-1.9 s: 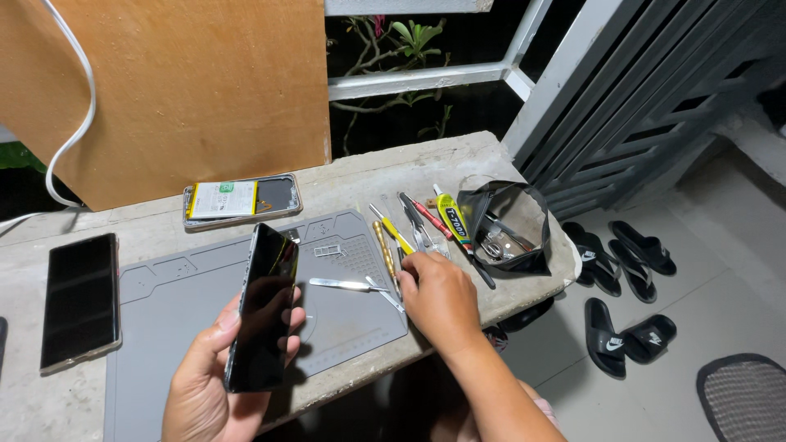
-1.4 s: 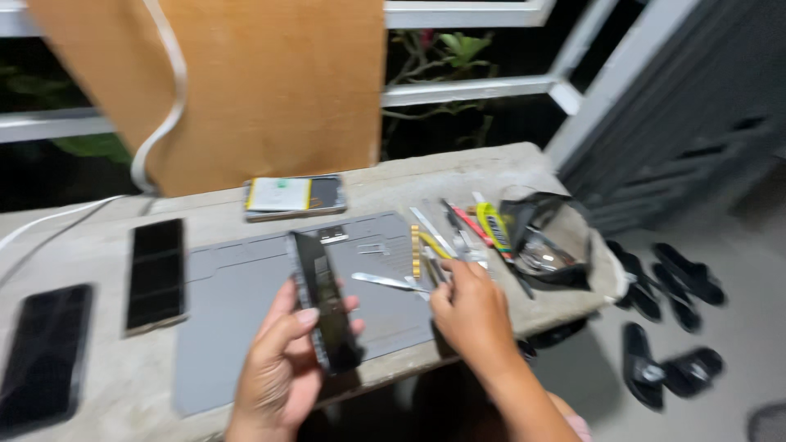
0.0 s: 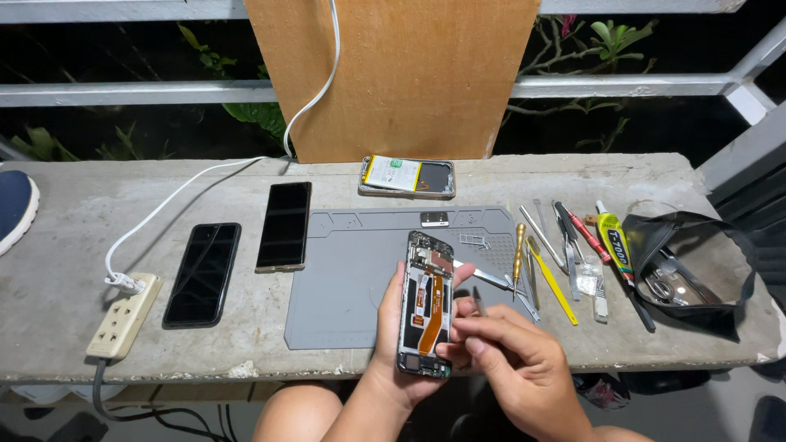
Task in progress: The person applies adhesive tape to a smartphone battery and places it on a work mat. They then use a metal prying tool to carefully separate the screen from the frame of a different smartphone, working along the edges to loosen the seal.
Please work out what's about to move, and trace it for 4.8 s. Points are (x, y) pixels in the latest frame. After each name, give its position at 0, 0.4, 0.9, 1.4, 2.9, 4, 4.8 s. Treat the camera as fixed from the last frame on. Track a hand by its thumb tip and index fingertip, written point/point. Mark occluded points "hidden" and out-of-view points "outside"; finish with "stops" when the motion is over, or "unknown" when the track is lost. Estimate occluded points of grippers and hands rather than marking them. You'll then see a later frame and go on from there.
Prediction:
black smartphone with exposed internals: (427, 304) (439, 312) (448, 318) (426, 299) (429, 302) (418, 290) (420, 296)
dark-handled metal prying tool: (481, 314) (493, 315) (507, 315) hidden (482, 359) (533, 359) (538, 331)
left hand: (405, 261)/(474, 266) (424, 263)/(490, 278) (436, 271)/(494, 292) (436, 266)/(422, 290) (468, 289)/(424, 276) (425, 264)/(415, 261) (413, 269)/(410, 267)
right hand: (471, 342)/(452, 329) (484, 317)/(479, 284) (473, 337)/(474, 335) (494, 319)/(479, 315) (461, 348)/(457, 345) (480, 338)/(481, 314) (489, 312)/(484, 297)

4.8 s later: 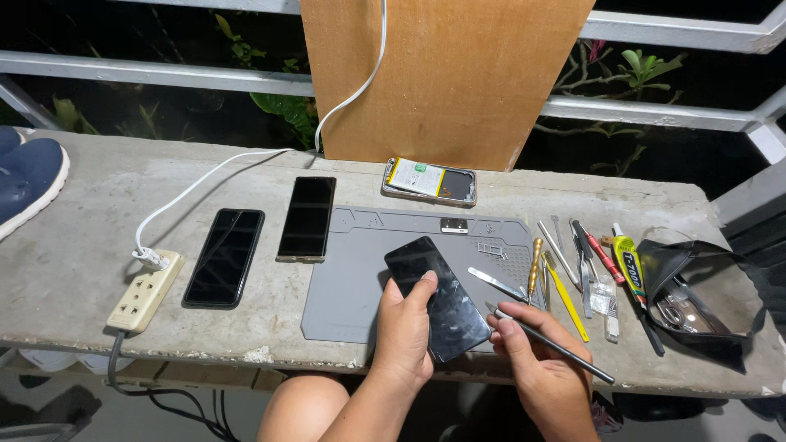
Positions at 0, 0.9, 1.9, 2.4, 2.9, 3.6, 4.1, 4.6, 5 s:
black smartphone with exposed internals: (436, 300) (446, 299) (438, 297) (429, 297) (431, 299) (448, 305) (463, 315) stops
dark-handled metal prying tool: (551, 344) (544, 355) (537, 358) (527, 361) (522, 363) (546, 367) (549, 355) (547, 355) (541, 356)
left hand: (432, 272)/(428, 270) (458, 277)/(446, 262) (453, 277)/(434, 261) (443, 276)/(423, 267) (449, 278)/(431, 267) (460, 282)/(450, 274) (478, 296)/(465, 287) (480, 299)/(464, 291) (479, 300)/(466, 293)
right hand: (504, 321)/(500, 306) (499, 331)/(498, 315) (492, 333)/(492, 317) (481, 329)/(482, 317) (478, 323)/(474, 311) (494, 323)/(499, 309) (496, 316)/(501, 306) (498, 318)/(502, 308) (493, 316)/(500, 317)

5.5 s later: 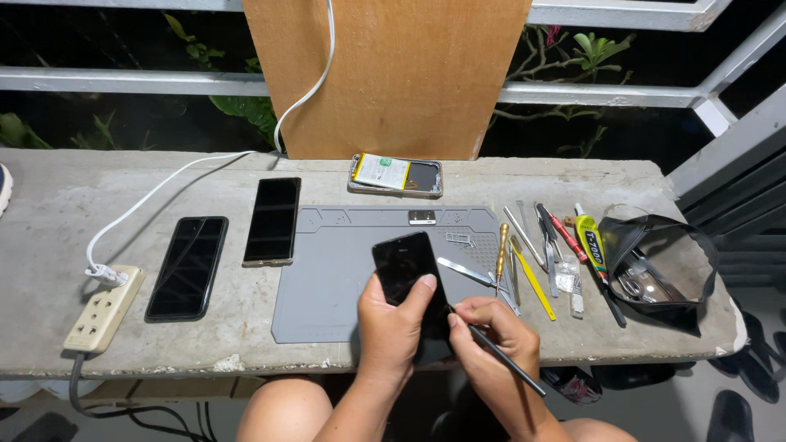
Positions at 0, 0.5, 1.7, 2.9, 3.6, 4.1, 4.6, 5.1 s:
black smartphone with exposed internals: (415, 300) (395, 291) (456, 316) (457, 319) (437, 308) (413, 299) (396, 291) (395, 290)
dark-handled metal prying tool: (497, 351) (485, 357) (535, 338) (535, 333) (512, 343) (492, 352) (483, 360) (486, 368)
left hand: (428, 277)/(415, 276) (406, 265)/(397, 259) (475, 302)/(468, 279) (475, 303)/(464, 289) (450, 290)/(438, 281) (426, 276)/(415, 274) (407, 264)/(396, 263) (403, 262)/(393, 264)
right hand: (453, 320)/(457, 321) (443, 326)/(443, 333) (493, 296)/(499, 290) (490, 293)/(496, 288) (469, 306)/(473, 311) (450, 319)/(454, 322) (442, 331)/(443, 339) (443, 336)/(451, 347)

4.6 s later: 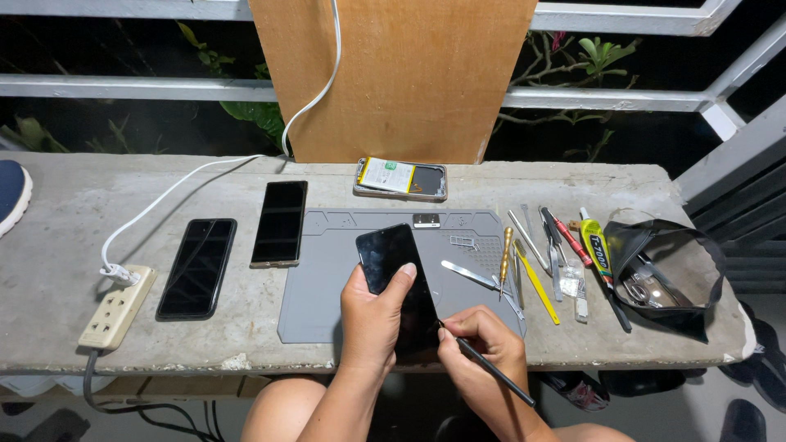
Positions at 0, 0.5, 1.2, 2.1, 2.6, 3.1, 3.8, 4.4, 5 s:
black smartphone with exposed internals: (399, 292) (398, 291) (399, 290) (452, 315) (463, 321) (462, 321) (463, 320) (427, 305) (399, 290)
dark-handled metal prying tool: (485, 362) (488, 369) (490, 371) (543, 346) (542, 342) (542, 342) (538, 345) (506, 356) (490, 370)
left hand: (410, 265)/(400, 265) (406, 264)/(396, 265) (407, 263)/(397, 262) (469, 294)/(459, 282) (479, 304)/(470, 290) (479, 303)/(468, 292) (479, 304)/(468, 289) (441, 286)/(429, 278) (410, 266)/(400, 260)
right hand: (444, 332)/(445, 341) (446, 337)/(453, 349) (448, 338)/(460, 349) (496, 303)/(504, 297) (495, 301)/(502, 294) (495, 301)/(502, 297) (494, 301)/(499, 302) (462, 320)/(465, 326) (444, 332)/(450, 342)

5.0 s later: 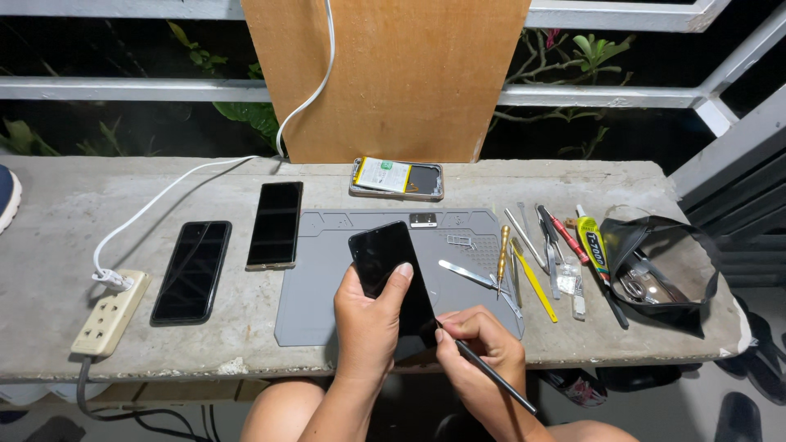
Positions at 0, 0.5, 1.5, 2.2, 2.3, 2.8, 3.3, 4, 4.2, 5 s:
black smartphone with exposed internals: (394, 290) (385, 277) (471, 332) (471, 332) (466, 327) (433, 308) (402, 292) (380, 275) (430, 305) (472, 334)
dark-handled metal prying tool: (486, 368) (508, 366) (551, 339) (550, 339) (546, 341) (511, 355) (492, 373) (520, 374) (542, 341) (562, 332)
left hand: (405, 266)/(395, 260) (393, 252)/(381, 245) (489, 311)/(482, 285) (488, 313)/(478, 291) (483, 311)/(473, 295) (446, 290)/(435, 280) (413, 267)/(403, 262) (386, 251)/(374, 245) (442, 282)/(431, 271) (490, 314)/(484, 292)
right hand: (440, 331)/(446, 342) (455, 332)/(462, 341) (505, 296)/(512, 290) (505, 295)/(509, 295) (500, 297)/(504, 300) (465, 317)/(467, 319) (447, 334)/(451, 340) (463, 334)/(467, 340) (490, 307)/(493, 298) (516, 296)/(516, 286)

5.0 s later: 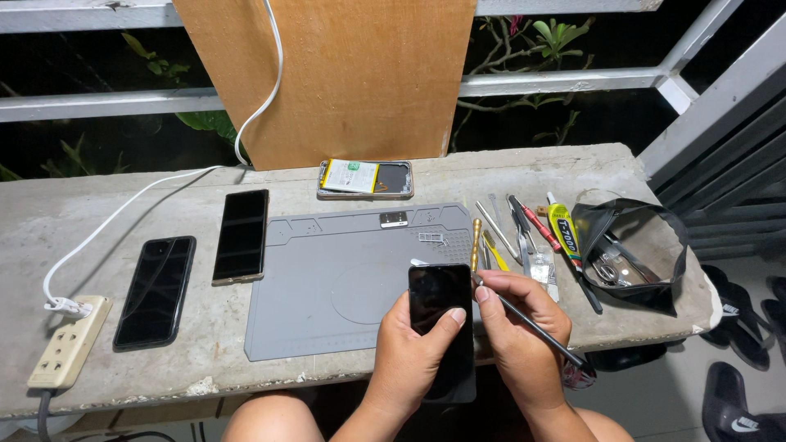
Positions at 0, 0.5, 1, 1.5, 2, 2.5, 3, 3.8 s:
black smartphone with exposed internals: (443, 333) (442, 332) (442, 332) (418, 321) (385, 303) (364, 291) (359, 290) (335, 273)
dark-handled metal prying tool: (531, 324) (531, 325) (523, 327) (494, 344) (467, 357) (457, 364) (457, 367) (492, 358)
left hand: (459, 311)/(453, 288) (459, 310)/(452, 286) (460, 311)/(450, 287) (433, 300)/(423, 290) (397, 279)/(387, 273) (372, 264)/(365, 265) (365, 260)/(357, 261) (332, 245)/(324, 243)
right hand: (483, 291)/(483, 281) (483, 292)/(484, 283) (479, 294)/(479, 285) (449, 307)/(450, 301) (425, 324)/(420, 323) (416, 333)/(410, 334) (415, 340)/(409, 340) (440, 336)/(436, 339)

